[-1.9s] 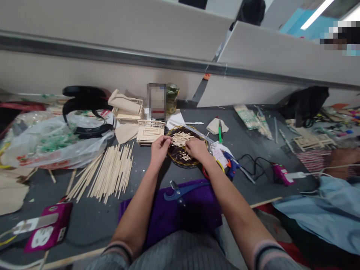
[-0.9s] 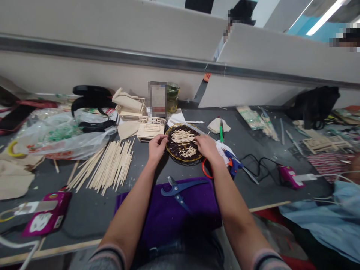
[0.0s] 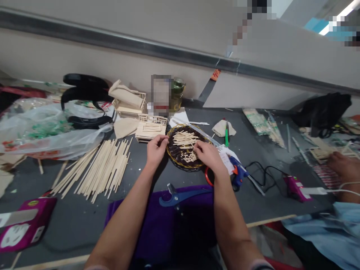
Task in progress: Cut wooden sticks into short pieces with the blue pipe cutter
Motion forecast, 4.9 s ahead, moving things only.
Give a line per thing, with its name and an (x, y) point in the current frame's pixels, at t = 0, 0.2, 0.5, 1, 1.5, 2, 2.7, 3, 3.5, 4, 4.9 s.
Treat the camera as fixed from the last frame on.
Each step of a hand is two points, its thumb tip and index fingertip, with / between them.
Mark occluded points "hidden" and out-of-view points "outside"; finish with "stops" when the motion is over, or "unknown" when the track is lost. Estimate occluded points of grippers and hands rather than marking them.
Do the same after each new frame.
left hand: (167, 140)/(169, 139) (167, 139)/(169, 139) (168, 139)/(170, 138) (172, 141)/(174, 140) (171, 138)/(172, 137) (179, 140)/(180, 143) (174, 139)/(171, 141) (174, 140)/(171, 140) (175, 141)/(172, 141) (174, 141)/(172, 138) (171, 140)/(171, 139)
right hand: (196, 148)/(194, 150) (197, 146)/(195, 148) (199, 146)/(197, 149) (195, 147)/(193, 149) (196, 144)/(194, 146) (189, 144)/(186, 147) (190, 146)/(190, 149) (189, 147)/(188, 149) (189, 146)/(187, 146) (187, 131)/(186, 133) (193, 132)/(191, 134)

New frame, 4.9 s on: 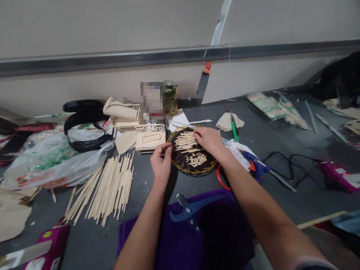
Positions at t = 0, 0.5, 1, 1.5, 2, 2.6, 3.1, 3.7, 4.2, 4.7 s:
short wooden stick: hidden hidden hidden hidden hidden (194, 134) (185, 148) (192, 150) (170, 143) (170, 144)
left hand: (171, 147)/(172, 145) (171, 146)/(169, 144) (171, 147)/(171, 144) (171, 148)/(171, 145) (171, 148)/(171, 145) (170, 147)/(171, 145) (185, 152)/(185, 147) (186, 154)/(193, 152) (170, 147)/(171, 144) (171, 147)/(172, 144)
right hand: (195, 133)/(194, 135) (196, 147)/(197, 150) (189, 138)/(187, 141) (194, 137)/(193, 141) (191, 134)/(191, 137) (192, 134)/(196, 136) (183, 150)/(187, 151) (202, 143)/(201, 150) (197, 150)/(197, 153) (199, 135)/(197, 138)

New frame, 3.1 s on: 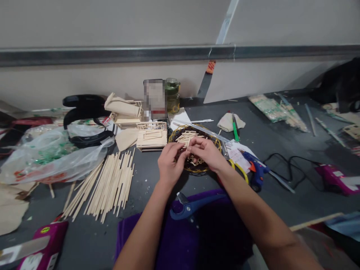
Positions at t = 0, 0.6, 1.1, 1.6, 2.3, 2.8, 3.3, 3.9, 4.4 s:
short wooden stick: (187, 146) (195, 149) (172, 141) stops
left hand: (187, 151)/(187, 145) (188, 153)/(195, 150) (172, 145)/(173, 142) stops
right hand: (186, 148)/(190, 149) (205, 142)/(203, 149) (199, 149)/(199, 152) (201, 134)/(199, 137) (201, 138)/(200, 141) (198, 137)/(198, 140) (196, 150)/(195, 153) (194, 148)/(190, 150) (193, 149)/(188, 149)

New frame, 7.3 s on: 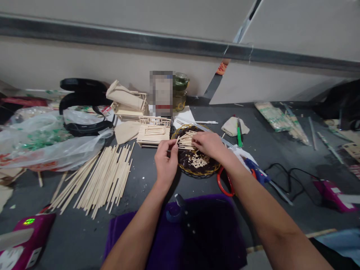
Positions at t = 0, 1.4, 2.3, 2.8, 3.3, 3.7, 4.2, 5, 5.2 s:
left hand: (177, 144)/(179, 143) (179, 144)/(181, 143) (190, 138)/(192, 140) (187, 146)/(189, 145) (179, 141)/(180, 140) (189, 132)/(190, 132) (186, 136)/(188, 139) (186, 145)/(185, 148) (188, 147)/(186, 148)
right hand: (193, 141)/(194, 144) (203, 148)/(200, 149) (217, 143)/(216, 143) (210, 142)/(211, 148) (207, 145)/(207, 146) (198, 133)/(198, 136) (202, 142)/(200, 143) (201, 144)/(201, 144) (202, 145)/(201, 146)

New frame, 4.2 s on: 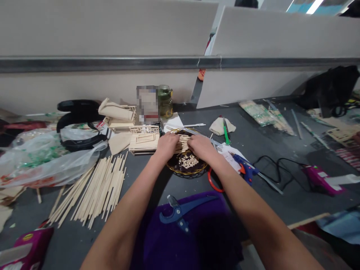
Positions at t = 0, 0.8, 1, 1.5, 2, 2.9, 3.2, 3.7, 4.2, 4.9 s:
blue pipe cutter: (179, 211) (179, 211) (179, 211) (179, 211) (179, 211) (179, 211) (200, 207) (212, 182) (199, 185) (187, 182)
short wooden stick: hidden hidden hidden hidden (172, 169) (161, 165) (165, 163) (178, 169) (179, 171) hidden
left hand: (175, 141)/(178, 143) (176, 149)/(176, 152) (178, 151)/(176, 152) (181, 154)/(185, 151) (175, 164)/(176, 166) (164, 162)/(164, 161) (169, 165)/(169, 166) (176, 172)/(179, 174) (178, 173)/(181, 175) (177, 172)/(183, 173)
right hand: (191, 144)/(190, 145) (190, 146)/(190, 147) (190, 147)/(190, 148) (200, 161)/(196, 163) (199, 166)/(198, 166) (204, 232)/(185, 200) (227, 231)/(209, 195) (205, 203)/(200, 189) (197, 197)/(196, 178) (194, 193)/(190, 175)

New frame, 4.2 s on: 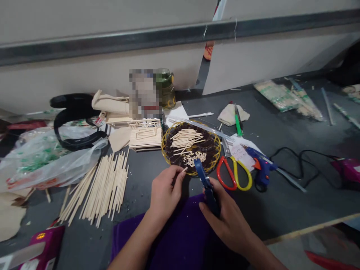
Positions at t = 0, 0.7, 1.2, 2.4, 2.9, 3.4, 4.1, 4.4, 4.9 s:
blue pipe cutter: (207, 187) (194, 182) (194, 182) (194, 179) (198, 185) (202, 198) (203, 194) (200, 196) (219, 192)
left hand: (183, 174)/(186, 174) (182, 173)/(189, 176) (185, 174)/(190, 181) (185, 170)/(187, 177) (184, 176)/(190, 179) (187, 186)/(198, 192) (189, 185)/(195, 189) (185, 187)/(192, 196) (180, 173)/(186, 171)
right hand: (206, 200)/(203, 180) (201, 195)/(196, 176) (200, 195)/(194, 176) (199, 191)/(194, 180) (203, 199)/(198, 178) (205, 214)/(205, 186) (209, 211)/(205, 181) (207, 213)/(202, 182) (215, 208)/(209, 182)

